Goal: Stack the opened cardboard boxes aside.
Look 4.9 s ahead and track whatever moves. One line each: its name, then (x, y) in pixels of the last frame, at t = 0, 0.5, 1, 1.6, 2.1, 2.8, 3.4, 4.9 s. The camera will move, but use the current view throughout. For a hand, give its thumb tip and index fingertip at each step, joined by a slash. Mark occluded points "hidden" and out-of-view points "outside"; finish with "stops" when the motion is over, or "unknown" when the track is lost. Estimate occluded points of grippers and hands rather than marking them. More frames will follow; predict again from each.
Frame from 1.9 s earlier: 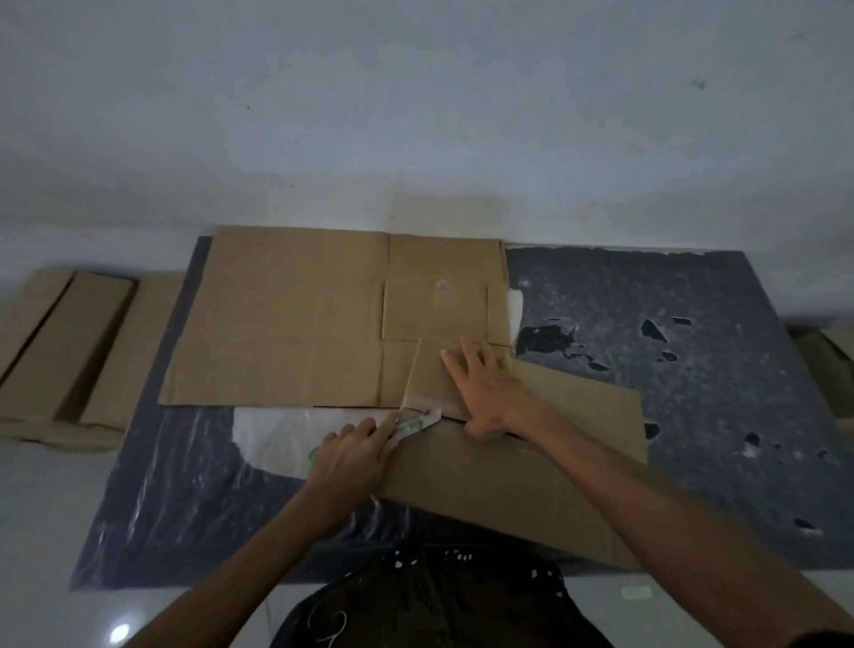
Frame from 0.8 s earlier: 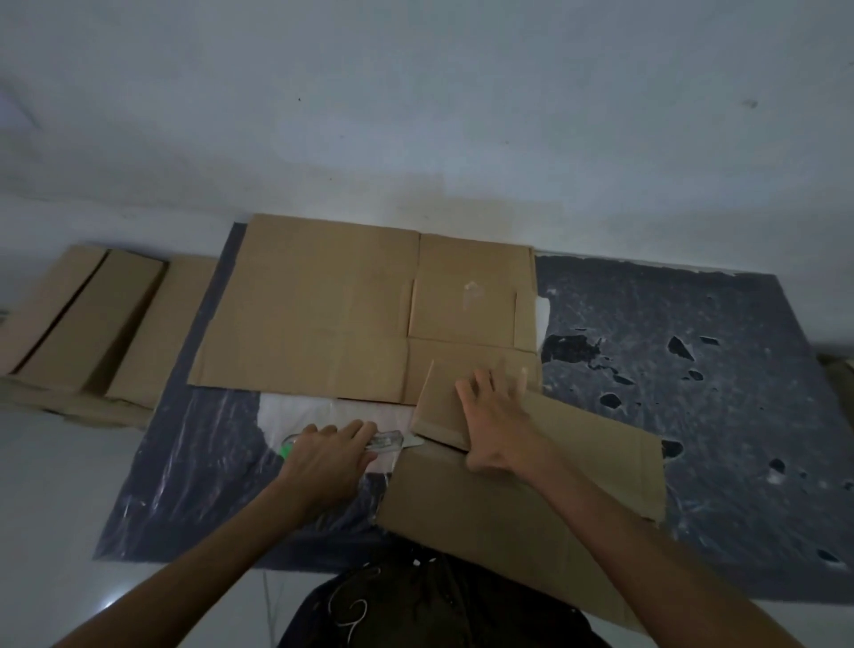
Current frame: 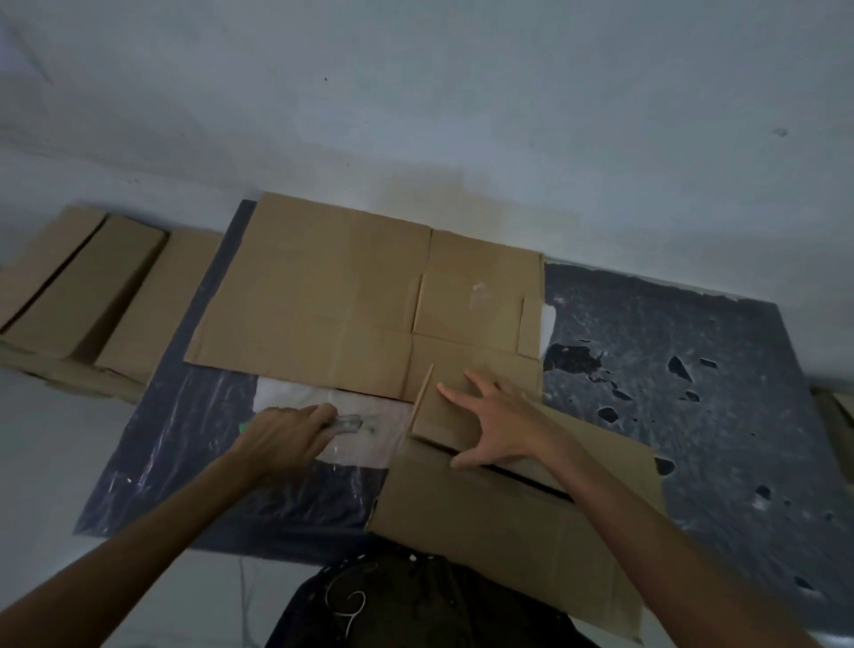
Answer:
green and clear utility knife: (334, 426) (376, 430) (389, 426) (386, 429) (409, 407) (410, 405) (395, 421) (296, 459)
left hand: (337, 427)/(326, 424) (373, 418)/(363, 444) (386, 417)/(373, 431) (410, 436)/(364, 440) (424, 422)/(399, 425) (430, 426)/(400, 423) (401, 412)/(375, 415) (399, 410)/(397, 418)
right hand: (453, 461)/(438, 379) (439, 434)/(457, 423) (416, 484)/(454, 440) (400, 520)/(467, 443) (414, 497)/(457, 434) (410, 482)/(439, 448) (401, 486)/(429, 456) (485, 482)/(482, 474)

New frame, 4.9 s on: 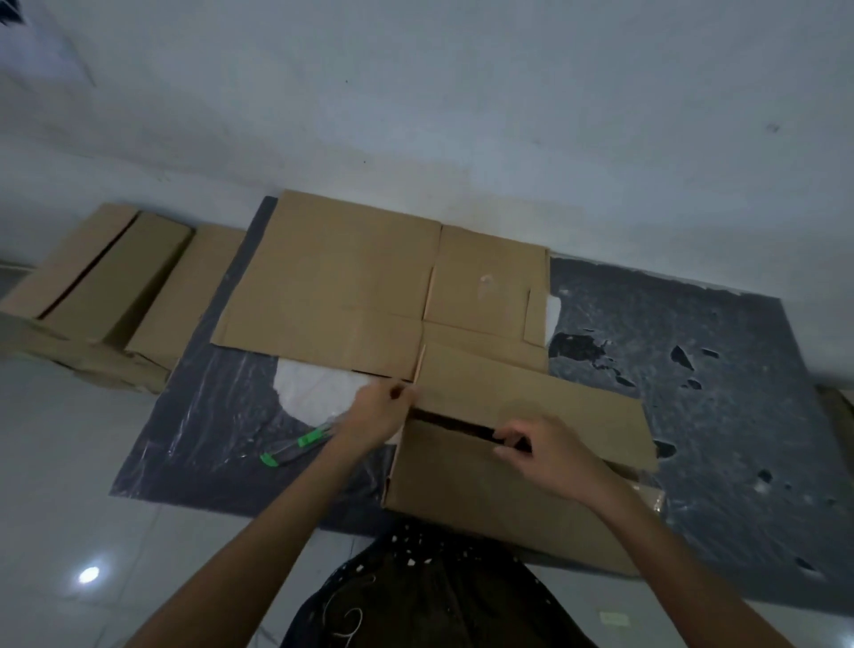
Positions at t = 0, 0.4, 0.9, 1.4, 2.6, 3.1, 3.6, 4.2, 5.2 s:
cardboard box with three white labels: (518, 452) (546, 456) (568, 453) (607, 443) (624, 344) (624, 377) (658, 374) (699, 371) (693, 375)
left hand: (412, 383)/(409, 392) (462, 334)/(461, 331) (549, 431)/(482, 366) (582, 414)/(513, 329) (549, 388)/(533, 376) (529, 445)/(487, 377) (534, 275)/(523, 285) (644, 483)/(630, 431) (604, 364)/(587, 394)
right hand: (492, 446)/(489, 441) (593, 507)/(603, 443) (570, 448)/(638, 462) (625, 457)/(733, 434) (646, 406)/(686, 372) (720, 467)/(721, 463) (546, 382)/(605, 324) (726, 468)/(713, 384) (683, 424)/(694, 403)

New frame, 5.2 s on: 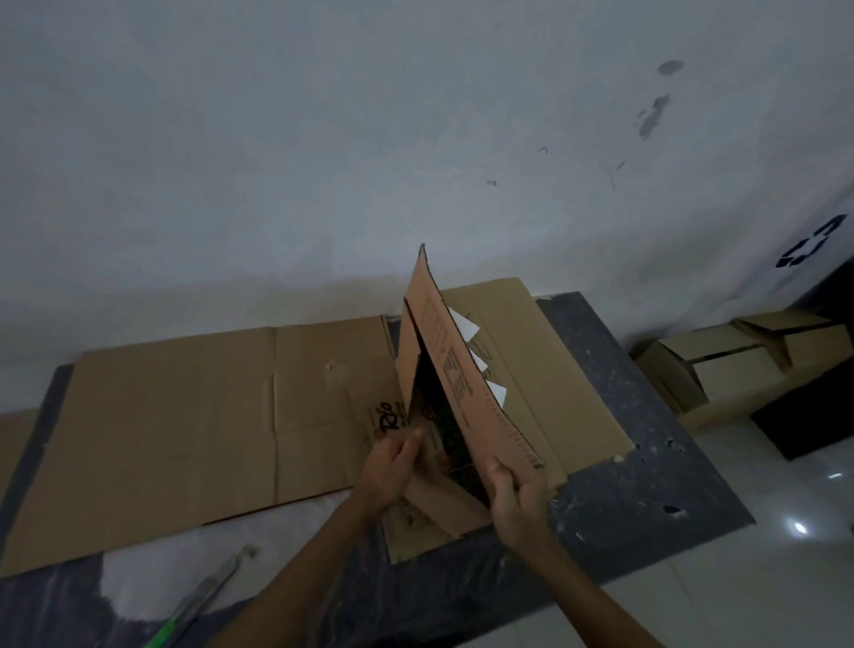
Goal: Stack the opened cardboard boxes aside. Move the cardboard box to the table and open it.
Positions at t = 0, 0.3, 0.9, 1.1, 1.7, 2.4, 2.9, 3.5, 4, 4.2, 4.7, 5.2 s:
cardboard box with three white labels: (487, 408) (478, 402) (440, 408) (379, 396) (338, 430) (304, 427) (221, 415) (204, 418) (366, 400) stops
cardboard box marked Pico: (15, 441) (15, 441) (15, 441) (15, 441) (15, 441) (15, 441) (15, 441) (15, 441) (15, 441) (15, 441) outside outside
left hand: (423, 423)/(421, 457) (453, 584)/(462, 574) (324, 368)/(328, 380) (244, 408)/(258, 403) (227, 494)/(236, 492) (238, 504)/(238, 495) (161, 487)/(165, 502) (67, 522)/(66, 534) outside outside outside outside
right hand: (488, 458)/(485, 438) (473, 448)/(454, 448) (488, 445)/(464, 441) (415, 440)/(396, 415) (386, 478)/(343, 454) (436, 453)/(447, 447) (352, 402)/(382, 388) (204, 431)/(201, 411) outside outside (49, 450)/(46, 411) (42, 476)/(55, 451)

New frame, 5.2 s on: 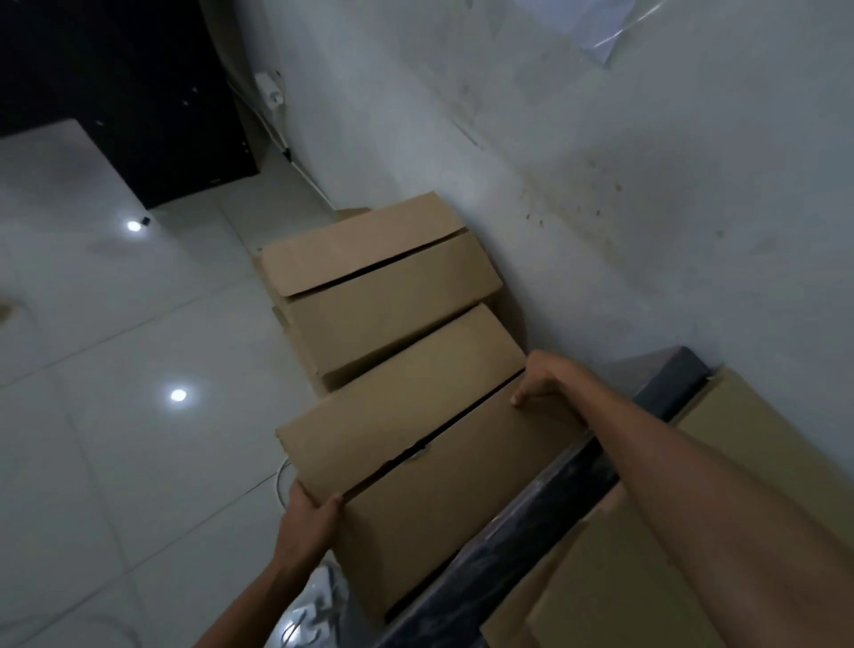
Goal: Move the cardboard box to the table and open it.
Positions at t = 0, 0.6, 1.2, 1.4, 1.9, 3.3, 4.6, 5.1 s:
cardboard box marked Pico: (424, 448) (235, 552) outside outside hidden hidden hidden hidden
left hand: (338, 492)/(311, 476) (65, 623)/(64, 605) outside unknown
right hand: (512, 404)/(533, 383) (358, 499)/(374, 477) (291, 501)/(375, 411) outside/(793, 588) unknown

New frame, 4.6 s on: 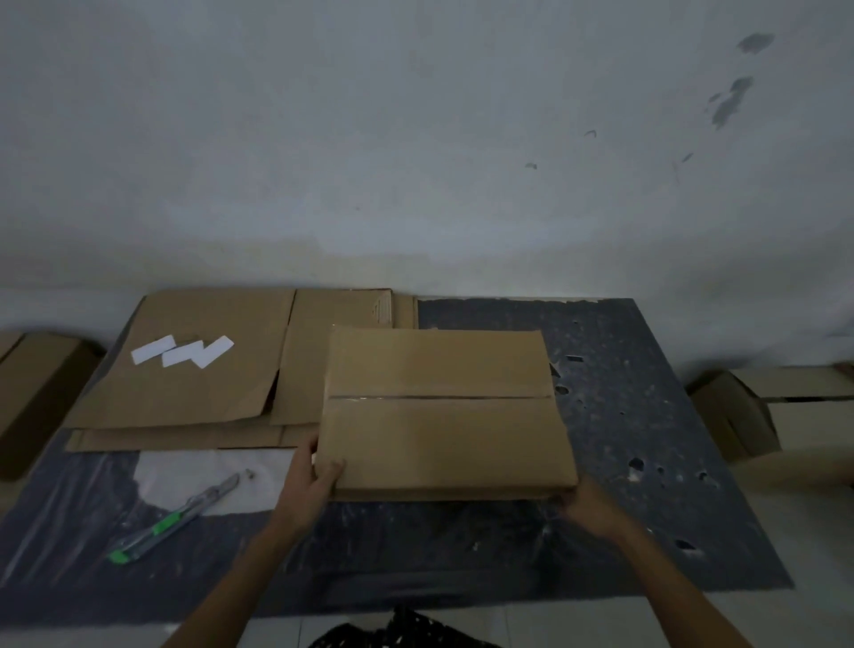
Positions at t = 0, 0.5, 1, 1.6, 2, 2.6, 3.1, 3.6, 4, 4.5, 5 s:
green and clear utility knife: (176, 518) (176, 518) (198, 509) (350, 401) (378, 393) (347, 396) (395, 391) (495, 388) (557, 386) (576, 380) (569, 393)
left hand: (345, 453)/(332, 437) (292, 434)/(302, 426) (211, 504)/(206, 490) (355, 400)/(349, 404) (346, 413)/(314, 375) (346, 415)/(331, 368) (348, 414)/(331, 367) (415, 410)/(405, 382) (413, 411)/(401, 389) (458, 427)/(450, 401) (501, 389)/(502, 363)
right hand: (545, 507)/(549, 482) (395, 404)/(399, 365) (369, 430)/(371, 397) (354, 424)/(363, 405) (396, 389)/(358, 373) (375, 392)/(333, 382) (418, 388)/(387, 381) (523, 380)/(483, 376) (600, 374)/(539, 378) (656, 406)/(577, 378) (614, 400)/(559, 374)

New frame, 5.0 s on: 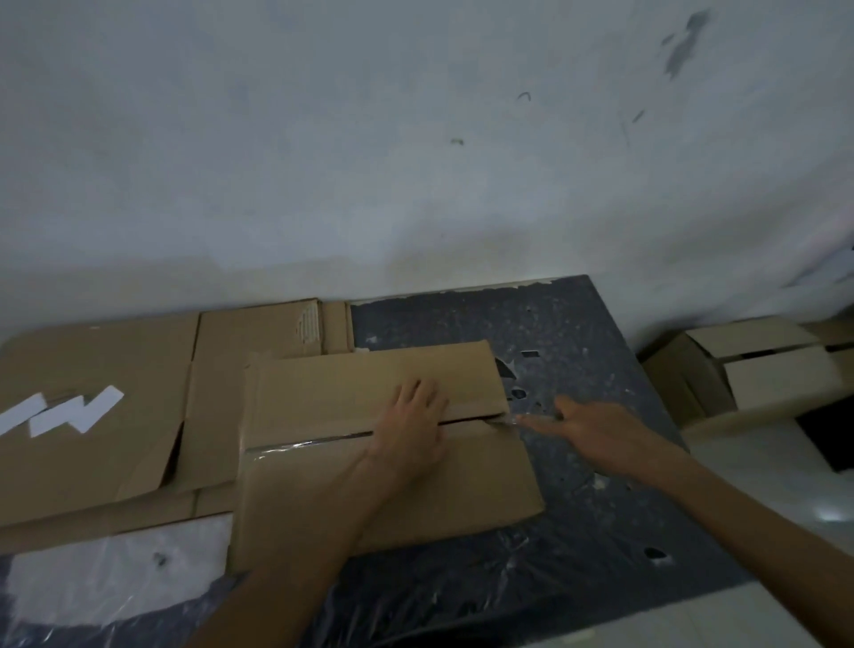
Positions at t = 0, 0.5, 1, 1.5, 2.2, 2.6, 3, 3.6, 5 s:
green and clear utility knife: (520, 421) (531, 427) (520, 421) (515, 428) (554, 418) (540, 434) (489, 411) (520, 434) (418, 410)
left hand: (444, 423)/(443, 388) (466, 424)/(463, 346) (461, 422)/(460, 348) (456, 422)/(458, 353) (450, 429)/(456, 360) (444, 436)/(465, 407) (454, 440)/(450, 436) (472, 462)/(442, 459) (413, 420)/(425, 423)
right hand: (572, 420)/(508, 400) (557, 449)/(535, 420) (549, 435)/(527, 409) (541, 441)/(520, 409) (571, 428)/(554, 397) (559, 443)/(550, 436) (505, 410)/(500, 405) (529, 415)/(533, 425) (425, 427)/(414, 409)

